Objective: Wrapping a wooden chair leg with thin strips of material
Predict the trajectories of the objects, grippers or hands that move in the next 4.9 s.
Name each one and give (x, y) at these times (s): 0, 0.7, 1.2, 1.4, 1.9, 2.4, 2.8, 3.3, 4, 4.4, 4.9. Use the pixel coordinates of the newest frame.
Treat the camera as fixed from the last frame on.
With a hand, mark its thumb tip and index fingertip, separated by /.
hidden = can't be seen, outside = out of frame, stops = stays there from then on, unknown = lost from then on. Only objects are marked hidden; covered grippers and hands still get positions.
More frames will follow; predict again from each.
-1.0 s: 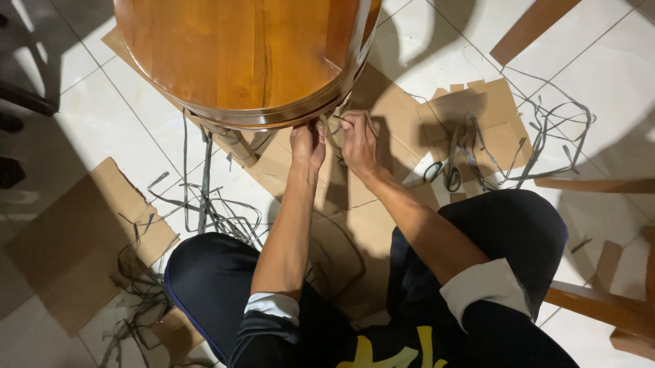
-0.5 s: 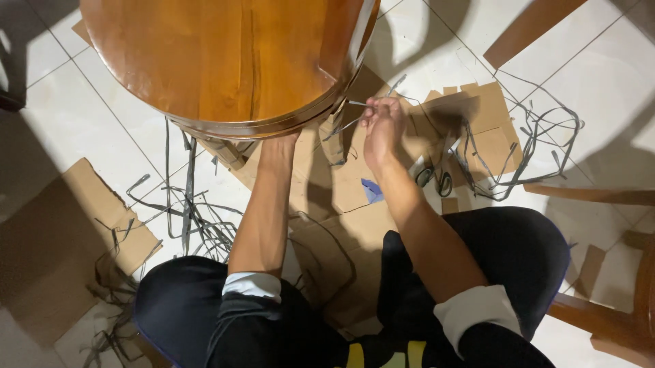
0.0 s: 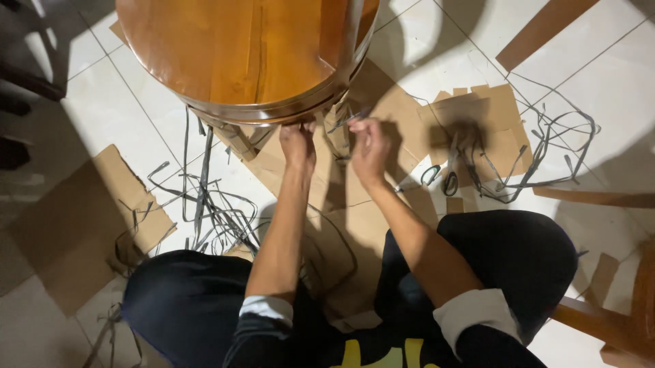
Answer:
thin gray tying strip: (345, 119) (324, 134) (322, 133) (324, 133) (322, 131) (327, 135) (330, 126) (332, 125) (332, 124) (327, 125) (334, 126)
left hand: (296, 118)/(299, 115) (311, 129)/(316, 133) (317, 134)/(318, 134) (320, 133)/(321, 133) (316, 129)/(318, 125) (320, 138)/(321, 137) (327, 128)/(324, 125) (326, 127)/(325, 117) (332, 124)/(323, 119) (322, 126)/(317, 124) (316, 126)/(315, 126)
right hand: (362, 124)/(355, 127) (331, 131)/(326, 131) (324, 125)/(319, 126) (325, 128)/(320, 126) (327, 128)/(318, 128) (331, 127)/(324, 128) (334, 130)/(328, 128) (334, 136)/(331, 135) (335, 134)/(333, 136) (333, 132)/(330, 134) (350, 123)/(347, 120)

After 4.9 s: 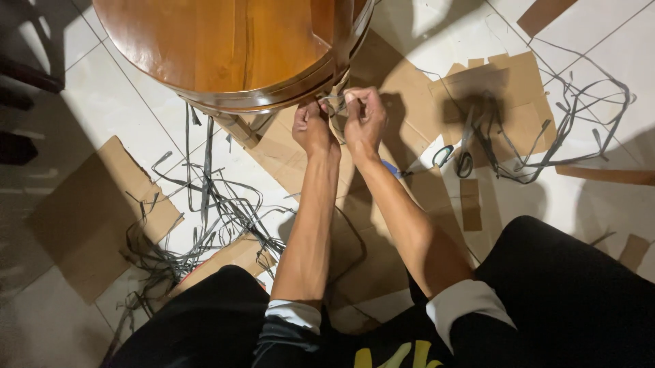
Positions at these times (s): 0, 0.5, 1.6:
left hand: (316, 101)/(315, 102) (324, 103)/(317, 94) (329, 98)/(327, 96)
right hand: (352, 96)/(348, 94) (348, 89)/(350, 89) (336, 107)/(332, 111)

